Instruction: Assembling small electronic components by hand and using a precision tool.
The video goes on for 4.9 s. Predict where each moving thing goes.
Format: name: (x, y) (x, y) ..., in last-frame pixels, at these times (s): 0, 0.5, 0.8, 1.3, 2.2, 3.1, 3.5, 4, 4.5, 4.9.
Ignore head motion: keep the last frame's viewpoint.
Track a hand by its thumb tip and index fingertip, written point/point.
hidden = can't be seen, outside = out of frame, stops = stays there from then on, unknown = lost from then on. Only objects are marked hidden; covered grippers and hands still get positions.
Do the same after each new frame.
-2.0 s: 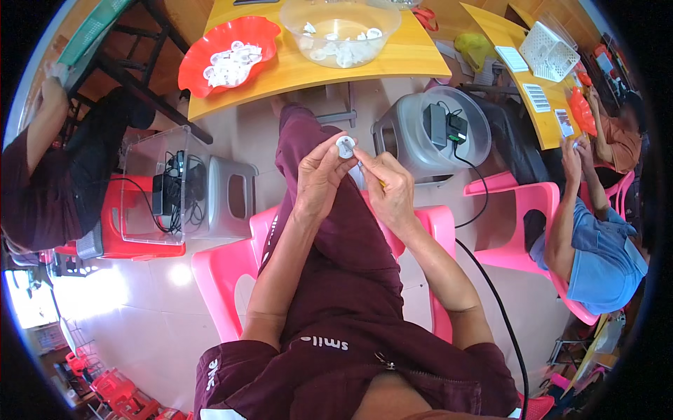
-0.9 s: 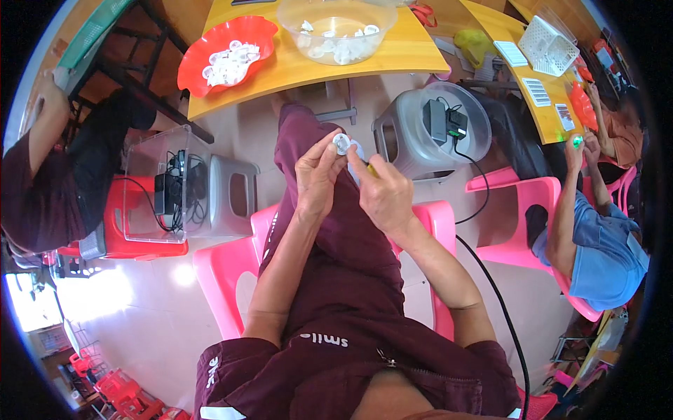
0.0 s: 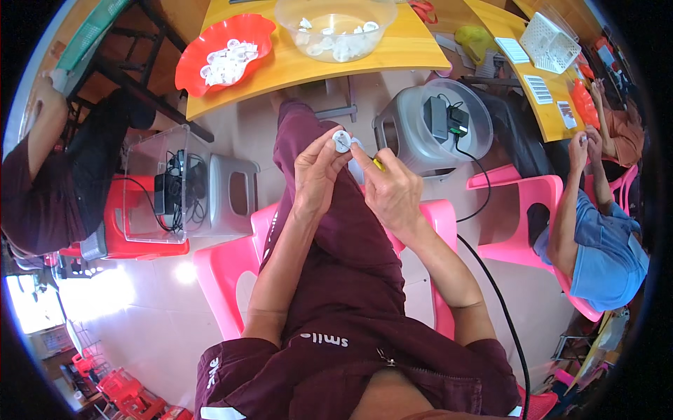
left hand: (329, 141)/(338, 127) (330, 142)/(338, 127) (332, 143)/(340, 129) (331, 140)/(338, 126) (335, 143)/(341, 128) (340, 144)/(343, 128) (345, 146)/(343, 130) stops

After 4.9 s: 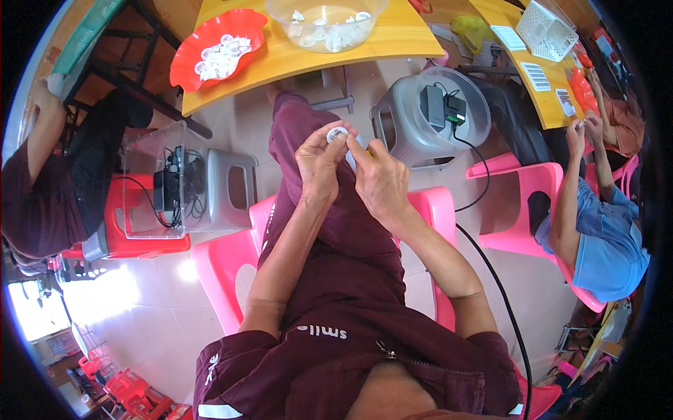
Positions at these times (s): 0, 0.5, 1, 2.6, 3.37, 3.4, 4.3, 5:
left hand: (343, 135)/(339, 121) (340, 134)/(338, 118) (343, 134)/(341, 120) (334, 132)/(341, 118) (333, 132)/(340, 118) (332, 132)/(339, 118) (332, 133)/(340, 120) (324, 132)/(332, 118)

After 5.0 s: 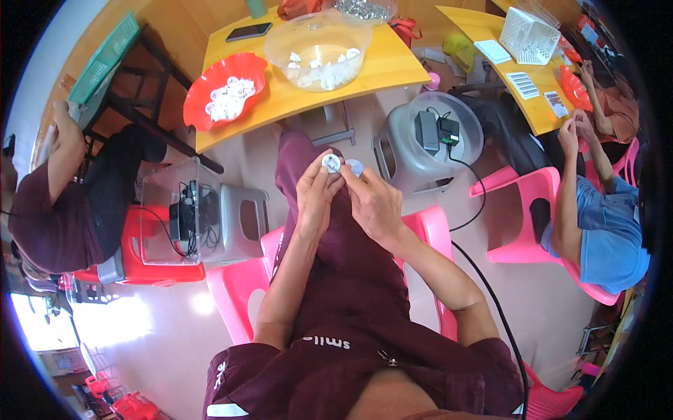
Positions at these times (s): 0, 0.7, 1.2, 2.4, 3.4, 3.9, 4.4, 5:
yellow-handled precision screwdriver: (356, 176) (335, 182) (341, 183) (378, 160) (384, 175) (379, 179) (377, 182) (372, 170)
small round white component: (331, 163) (211, 98) hidden hidden hidden hidden hidden hidden
small round white component: (294, 57) (294, 57) (294, 57) (349, 145) (350, 156) stops
left hand: (323, 164)/(330, 151) (208, 87)/(215, 90) (279, 47)/(274, 46) (350, 139)/(346, 132) (344, 161)/(347, 145) (339, 156)/(341, 140) (336, 158)/(340, 143) (338, 157)/(343, 145)
right hand: (354, 185)/(347, 169) (342, 193)/(337, 176) (348, 194)/(342, 175) (365, 160)/(367, 149) (368, 165)/(367, 145) (366, 169)/(359, 153) (364, 172)/(356, 156) (367, 176)/(356, 161)

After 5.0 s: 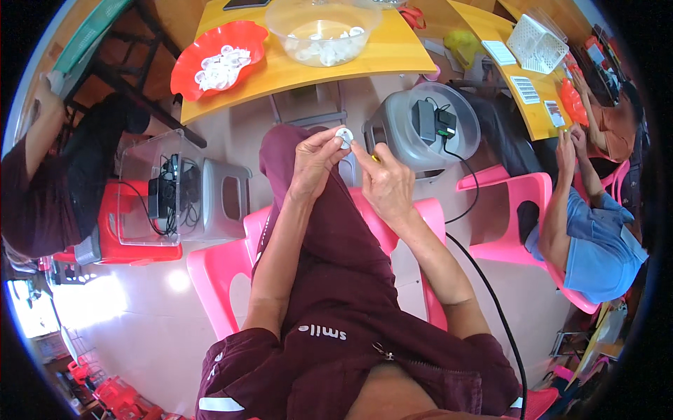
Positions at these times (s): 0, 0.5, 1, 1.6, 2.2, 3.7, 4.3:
small round white component: (344, 138) (344, 136) (345, 136) (344, 139) (350, 154) (347, 137) (347, 136)
left hand: (336, 139)/(342, 127) (332, 134)/(344, 125) (333, 135)/(343, 124) (336, 136)/(347, 126) (351, 147)/(357, 142) (341, 138)/(348, 124) (342, 140)/(348, 125)
right hand: (366, 162)/(356, 145) (371, 155)/(362, 139) (369, 156)/(361, 140) (369, 162)/(363, 143) (363, 175)/(363, 165) (365, 160)/(360, 145) (367, 160)/(358, 145)

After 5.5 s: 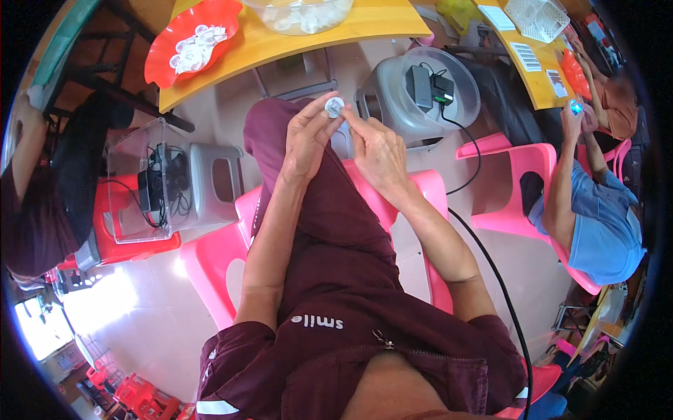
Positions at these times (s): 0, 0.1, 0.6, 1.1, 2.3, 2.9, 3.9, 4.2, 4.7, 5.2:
yellow-handled precision screwdriver: (355, 121) (356, 121) (355, 124) (362, 135) (365, 138) (364, 137) (361, 136) (358, 136) (358, 127) (358, 128)

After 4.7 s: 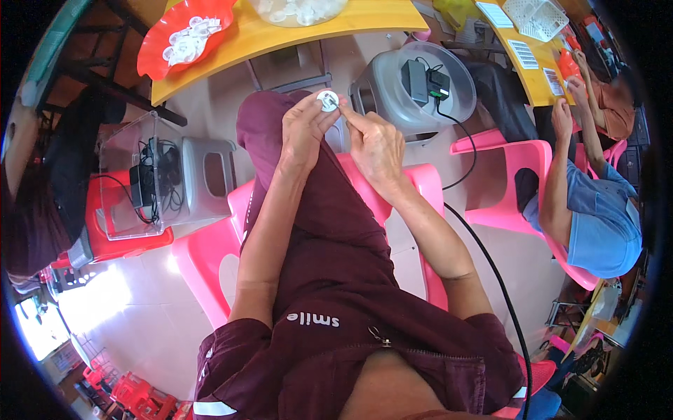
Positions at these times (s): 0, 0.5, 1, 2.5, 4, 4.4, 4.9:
yellow-handled precision screwdriver: (353, 121) (354, 121) (355, 120) (350, 133) (354, 137) (368, 101) (366, 114)
small round white component: hidden hidden hidden hidden outside (334, 105) (344, 116)
left hand: (319, 99)/(331, 91) (324, 103)/(336, 94) (322, 101)/(332, 94) (181, 8)/(176, 2) outside (333, 114)/(327, 92) (337, 123)/(339, 102)
right hand: (355, 125)/(344, 106) (353, 129)/(345, 108) (358, 128)/(349, 107) (340, 129)/(335, 113) (341, 130)/(337, 113) (357, 105)/(356, 89) (347, 116)/(348, 103)

